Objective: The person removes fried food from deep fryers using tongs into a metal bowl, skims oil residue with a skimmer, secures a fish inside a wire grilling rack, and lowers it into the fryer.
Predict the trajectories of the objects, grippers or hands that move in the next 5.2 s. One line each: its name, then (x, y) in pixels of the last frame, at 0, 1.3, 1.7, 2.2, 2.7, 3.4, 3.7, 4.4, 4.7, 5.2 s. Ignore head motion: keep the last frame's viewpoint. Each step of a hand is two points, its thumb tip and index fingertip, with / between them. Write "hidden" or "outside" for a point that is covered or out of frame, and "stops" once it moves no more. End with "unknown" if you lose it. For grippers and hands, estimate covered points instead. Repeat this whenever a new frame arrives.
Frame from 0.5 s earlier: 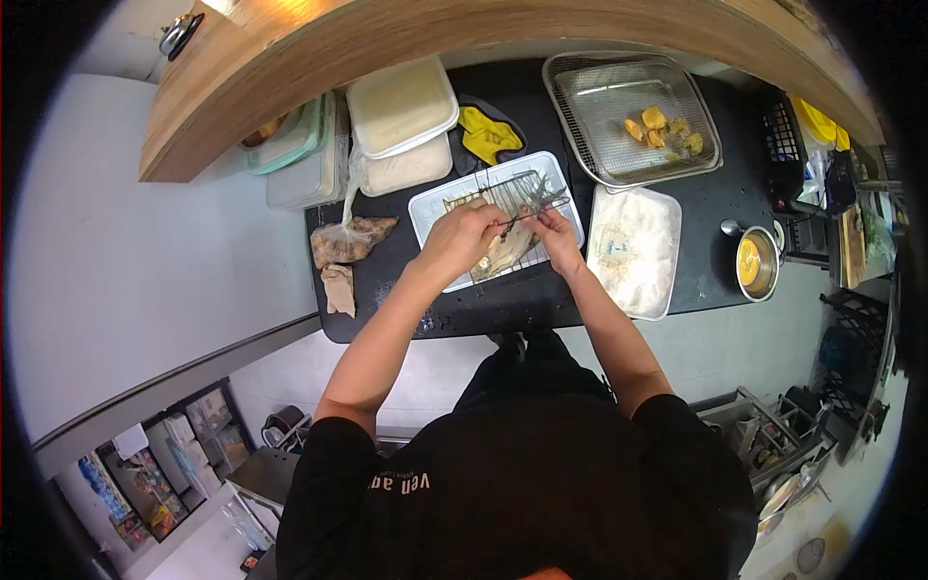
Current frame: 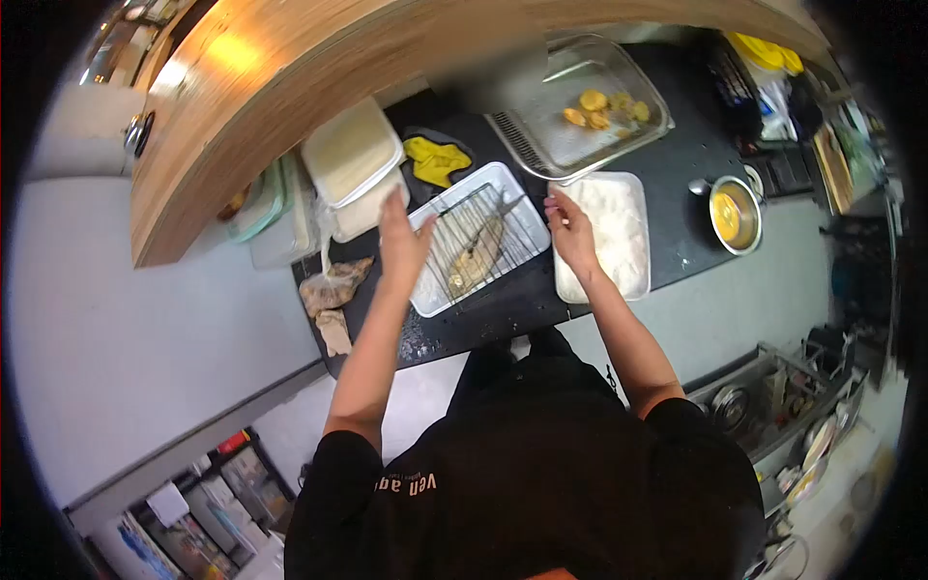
wire grilling rack with fish: (480, 245) (596, 546) outside outside outside outside stops
left hand: (437, 220)/(409, 192) outside/(649, 579) outside outside outside outside outside (774, 576)/(773, 564) (825, 520)/(823, 511) (855, 437)/(853, 432)
right hand: (550, 211)/(551, 193) (647, 558)/(651, 553) outside outside outside outside outside outside outside outside

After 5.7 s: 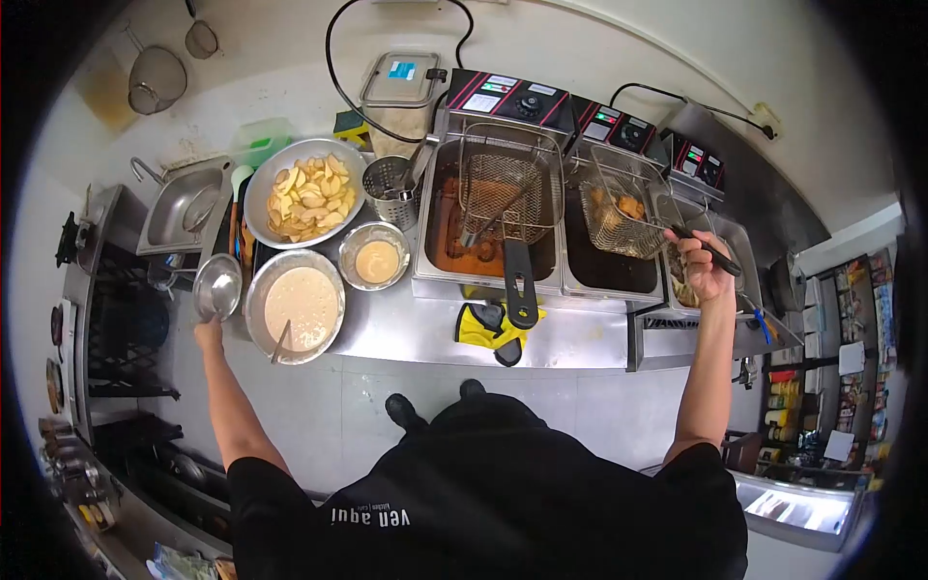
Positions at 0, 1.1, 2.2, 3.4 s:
small empty metal bowl: (218, 287) (232, 284) (180, 264) (536, 169)
metal tongs: (496, 215) (497, 195) (664, 208) (666, 203)
left hand: (219, 314)/(212, 321) (204, 321)/(199, 322) (171, 294)/(173, 298) (529, 161)/(516, 142)
right hand: (700, 233)/(669, 231) (510, 202)/(529, 194) (683, 227)/(681, 215) (706, 222)/(702, 217)

